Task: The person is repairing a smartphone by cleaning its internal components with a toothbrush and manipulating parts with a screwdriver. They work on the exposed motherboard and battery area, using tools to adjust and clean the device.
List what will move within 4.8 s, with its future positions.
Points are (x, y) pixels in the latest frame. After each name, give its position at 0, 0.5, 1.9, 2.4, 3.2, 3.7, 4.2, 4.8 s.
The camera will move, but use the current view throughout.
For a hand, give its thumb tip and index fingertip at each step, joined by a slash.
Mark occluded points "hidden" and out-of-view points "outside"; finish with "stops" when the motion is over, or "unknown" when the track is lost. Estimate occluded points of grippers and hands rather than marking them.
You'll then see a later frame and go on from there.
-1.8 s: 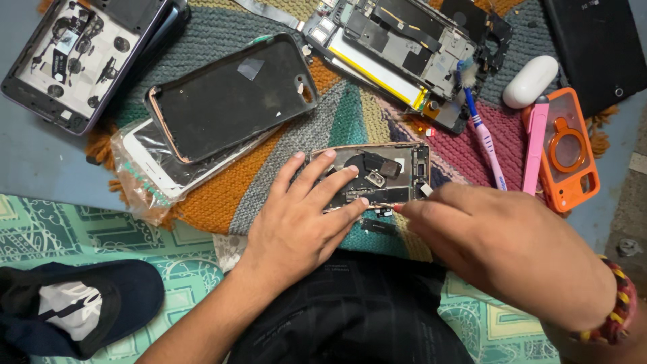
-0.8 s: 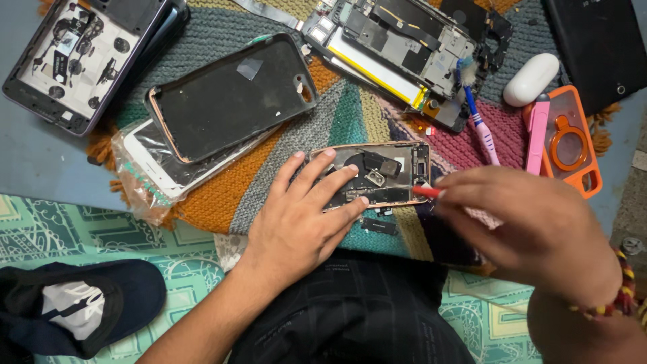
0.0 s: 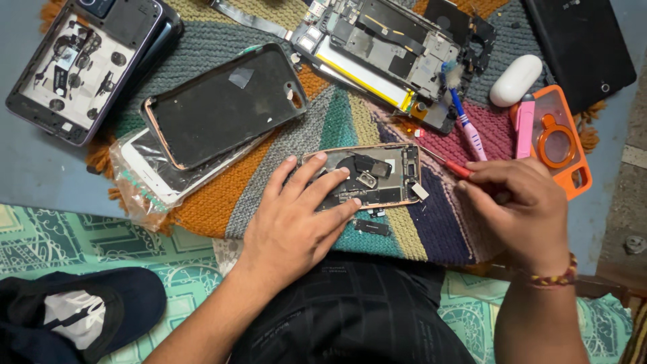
red-handled precision screwdriver: (457, 170) (453, 165) (453, 165) (453, 165) (453, 165) (453, 165) (457, 167) (498, 172)
left hand: (347, 221)/(357, 203) (346, 219)/(357, 202) (346, 218)/(357, 201) (346, 219)/(357, 201) (346, 218)/(357, 203) (347, 218)/(357, 202) (354, 221)/(360, 204) (414, 218)/(425, 192)
right hand: (466, 185)/(477, 176) (494, 161)/(507, 156) (418, 202)/(423, 190) (425, 199)/(429, 187) (424, 205)/(429, 187) (445, 189)/(457, 178) (464, 181)/(479, 164) (511, 181)/(532, 168)

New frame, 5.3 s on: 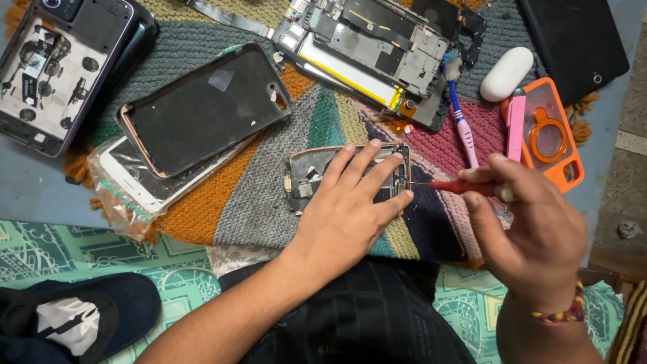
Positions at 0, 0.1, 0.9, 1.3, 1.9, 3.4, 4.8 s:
red-handled precision screwdriver: (457, 187) (456, 187) (452, 185) (451, 185) (433, 191) (432, 191) (468, 195)
left hand: (388, 215)/(409, 194) (387, 215)/(409, 193) (387, 215)/(408, 192) (387, 215)/(408, 192) (385, 217)/(408, 195) (387, 216)/(409, 194) (361, 209)/(374, 195)
right hand: (474, 191)/(494, 155) (469, 193)/(488, 155) (466, 189)/(484, 154) (459, 186)/(480, 153) (442, 211)/(446, 193) (445, 213)/(439, 195) (473, 203)/(527, 189)

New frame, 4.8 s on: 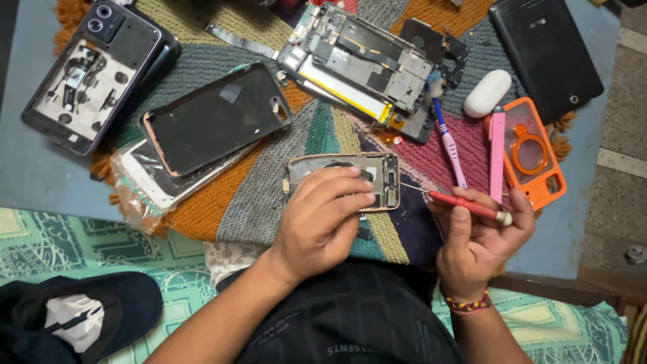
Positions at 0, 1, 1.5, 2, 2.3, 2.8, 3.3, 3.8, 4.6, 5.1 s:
red-handled precision screwdriver: (455, 201) (408, 202) (422, 191) (349, 206) (331, 204) (323, 199) (325, 199) (328, 203) (320, 204) (322, 198)
left hand: (355, 210)/(366, 196) (330, 220)/(299, 164) (326, 232)/(289, 166) (328, 232)/(289, 173) (325, 230)/(288, 172) stops
right hand: (460, 210)/(510, 196) (411, 204)/(431, 197) (416, 192)/(438, 185) (351, 219)/(364, 209) (335, 219)/(344, 211) (326, 217)/(331, 209) (327, 217)/(335, 209) (330, 222)/(331, 215) (321, 233)/(324, 208) (329, 225)/(333, 201)

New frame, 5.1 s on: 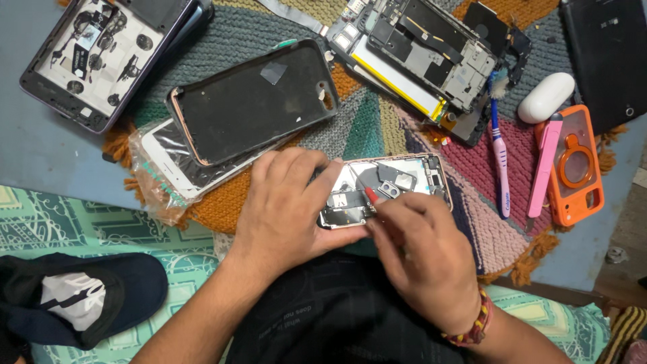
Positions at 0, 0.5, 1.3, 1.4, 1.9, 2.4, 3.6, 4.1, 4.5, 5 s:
red-handled precision screwdriver: (372, 197) (402, 207) (407, 191) (407, 191) (478, 191) (375, 199) (378, 206) (412, 188) (418, 173) (407, 184)
left hand: (364, 231)/(340, 162) (362, 224)/(343, 160) (344, 210)/(348, 186) (343, 208)/(346, 189) (338, 202)/(340, 189) (340, 204)/(341, 191) (338, 208)/(342, 194) (336, 205)/(335, 196) stops
right hand: (375, 227)/(387, 204) (408, 221)/(446, 205) (421, 199)/(454, 176) (423, 199)/(457, 178) (446, 196)/(471, 161) (356, 208)/(358, 186) (359, 210)/(360, 192) (383, 191)/(393, 174) (394, 170)/(393, 159) (382, 195)/(383, 176)

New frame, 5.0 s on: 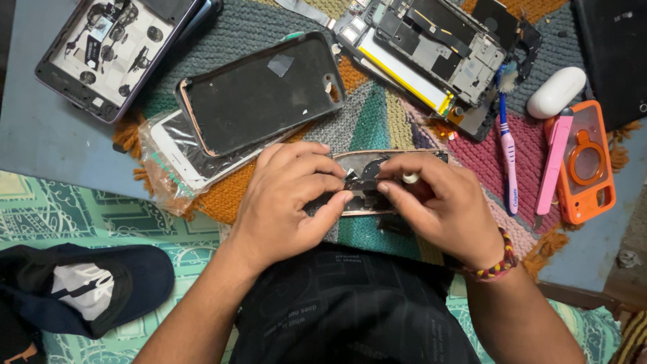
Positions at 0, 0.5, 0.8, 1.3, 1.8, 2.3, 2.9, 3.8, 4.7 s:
red-handled precision screwdriver: (410, 178) (398, 184) (380, 190) (423, 166) (441, 168) (415, 189) (439, 198) (481, 196) (417, 220)
left hand: (345, 199)/(339, 187) (346, 202)/(345, 178) (342, 197)/(343, 183) (341, 196)/(344, 175) (338, 190)/(343, 171) (337, 196)/(345, 181) (335, 208)/(344, 196) (343, 205)/(350, 185) (339, 216)/(349, 200)
right hand: (385, 189)/(387, 170) (381, 192)/(378, 176) (360, 201)/(364, 183) (397, 170)/(401, 160) (424, 169)/(418, 150) (391, 198)/(393, 173) (412, 200)/(415, 182) (458, 189)/(459, 159) (396, 221)/(394, 197)

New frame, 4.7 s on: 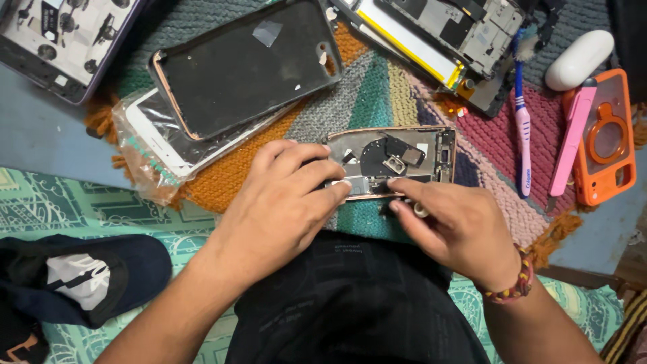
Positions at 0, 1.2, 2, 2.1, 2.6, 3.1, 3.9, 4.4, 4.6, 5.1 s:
red-handled precision screwdriver: (420, 209) (405, 208) (404, 206) (404, 203) (404, 204) hidden hidden hidden hidden hidden
right hand: (396, 210)/(395, 184) (386, 209)/(378, 177) (384, 209)/(376, 179) (384, 208)/(375, 179) (384, 208)/(375, 180) (389, 217)/(373, 182) stops

